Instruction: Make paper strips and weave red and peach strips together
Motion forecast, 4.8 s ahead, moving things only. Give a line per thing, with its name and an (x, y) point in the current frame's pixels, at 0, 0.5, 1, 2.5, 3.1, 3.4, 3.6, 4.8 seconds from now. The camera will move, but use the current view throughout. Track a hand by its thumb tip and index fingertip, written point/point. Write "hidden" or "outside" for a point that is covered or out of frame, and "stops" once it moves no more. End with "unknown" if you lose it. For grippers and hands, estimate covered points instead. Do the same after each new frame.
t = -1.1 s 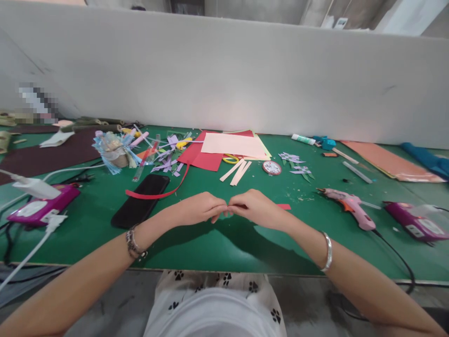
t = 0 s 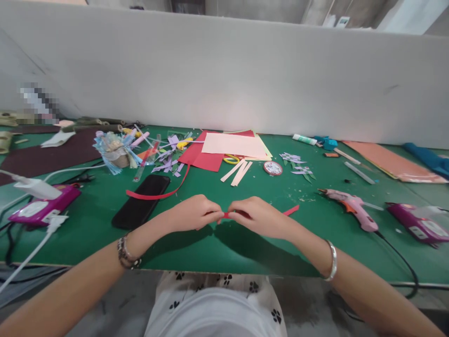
long red paper strip: (227, 215) (234, 207) (225, 205) (234, 203) (220, 209) (227, 209) (226, 207) (232, 212)
left hand: (222, 214)/(215, 229) (219, 205)/(215, 220) (196, 200)/(188, 217) (223, 208)/(226, 201) (231, 208)/(224, 212) (216, 203)/(211, 211) (202, 200)/(198, 208) (230, 214)/(221, 222)
right hand: (232, 214)/(233, 222) (244, 210)/(246, 217) (269, 210)/(272, 216) (233, 208)/(235, 215) (234, 211)/(237, 220) (241, 209)/(245, 219) (249, 208)/(253, 219) (233, 216)/(240, 225)

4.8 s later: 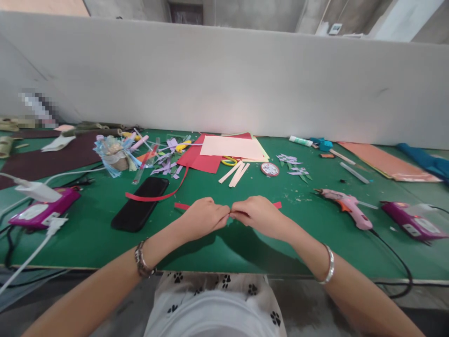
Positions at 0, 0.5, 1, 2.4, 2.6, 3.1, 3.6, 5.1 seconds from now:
long red paper strip: (229, 212) (224, 211) (229, 211) (209, 211) (209, 211) (208, 214) (213, 207) (224, 206)
left hand: (227, 214)/(219, 222) (198, 205)/(194, 213) (186, 186)/(194, 185) (202, 209)/(195, 221) (207, 210)/(203, 218) (220, 212)/(213, 220) (198, 203)/(195, 210) (227, 205)/(216, 216)
right hand: (230, 215)/(238, 224) (246, 212)/(251, 223) (245, 211)/(251, 221) (257, 194)/(251, 194) (231, 212)/(230, 215) (225, 214)/(232, 226) (242, 208)/(246, 220) (234, 205)/(237, 211)

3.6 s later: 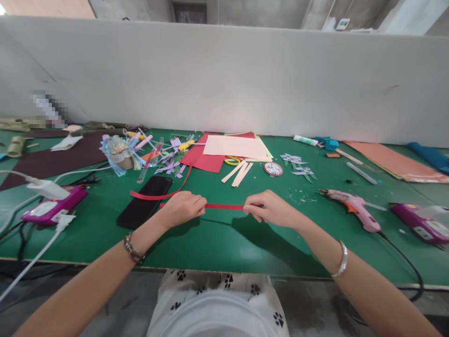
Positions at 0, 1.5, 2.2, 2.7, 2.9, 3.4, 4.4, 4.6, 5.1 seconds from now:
long red paper strip: (216, 207) (227, 205) (200, 199) (233, 207) (232, 209) (221, 200) (230, 202) (229, 204) (222, 200)
left hand: (201, 202)/(198, 209) (230, 204)/(219, 216) (204, 199)/(196, 208) (229, 206)/(224, 209) (231, 209)/(221, 216) (194, 196)/(188, 205) (232, 203)/(223, 210) (234, 204)/(224, 210) (218, 200)/(211, 209)
right hand: (245, 208)/(249, 219) (237, 205)/(240, 211) (280, 185)/(279, 193) (233, 209)/(242, 217) (232, 212)/(237, 223) (259, 203)/(271, 221) (247, 205)/(247, 219) (244, 204)/(247, 212) (265, 199)/(267, 205)

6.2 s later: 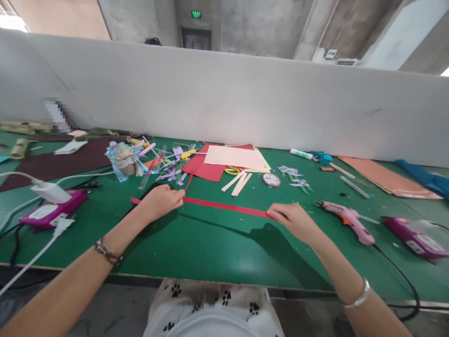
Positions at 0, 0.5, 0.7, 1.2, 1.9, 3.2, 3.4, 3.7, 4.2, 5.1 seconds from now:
long red paper strip: (221, 206) (243, 194) (226, 205) (240, 246) (244, 247) (226, 258) (227, 259) (227, 255) (228, 254) (227, 246)
left hand: (182, 195)/(178, 202) (209, 209)/(213, 206) (212, 176)/(219, 176) (235, 189)/(238, 193) (236, 191)/(236, 204) (229, 189)/(226, 202) (229, 189)/(227, 203) (226, 186)/(224, 201) (229, 189)/(230, 201) (231, 191)/(230, 202)
right hand: (264, 210)/(271, 223) (256, 200)/(258, 211) (236, 212)/(241, 222) (232, 182)/(235, 183) (236, 185)/(227, 191) (230, 193)/(235, 202) (228, 192)/(233, 203) (227, 193)/(232, 203) (229, 191)/(233, 202) (231, 192)/(235, 203)

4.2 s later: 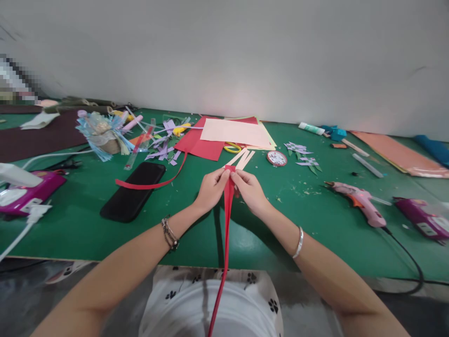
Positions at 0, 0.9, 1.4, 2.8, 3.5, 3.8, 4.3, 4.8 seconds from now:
long red paper strip: (227, 243) (226, 234) (233, 227) (233, 221) (234, 216) (231, 218) (230, 213) (235, 207)
left hand: (229, 170)/(229, 184) (230, 173)/(230, 185) (232, 175)/(233, 189) (231, 175)/(229, 190) (229, 173)/(224, 188) (230, 174)/(225, 188) (227, 171)/(221, 188) (231, 175)/(228, 191)

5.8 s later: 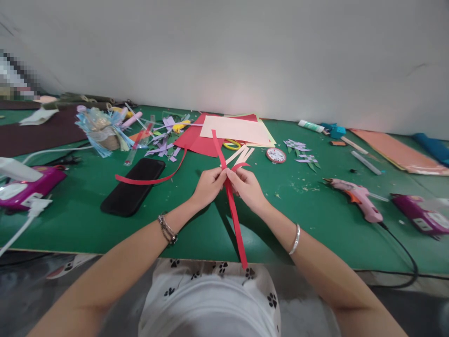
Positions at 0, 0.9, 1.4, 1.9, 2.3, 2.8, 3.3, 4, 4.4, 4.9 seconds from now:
long red paper strip: (232, 199) (225, 196) (229, 192) (228, 190) (230, 190) (226, 188) (231, 185) (231, 179) (230, 177) (228, 176)

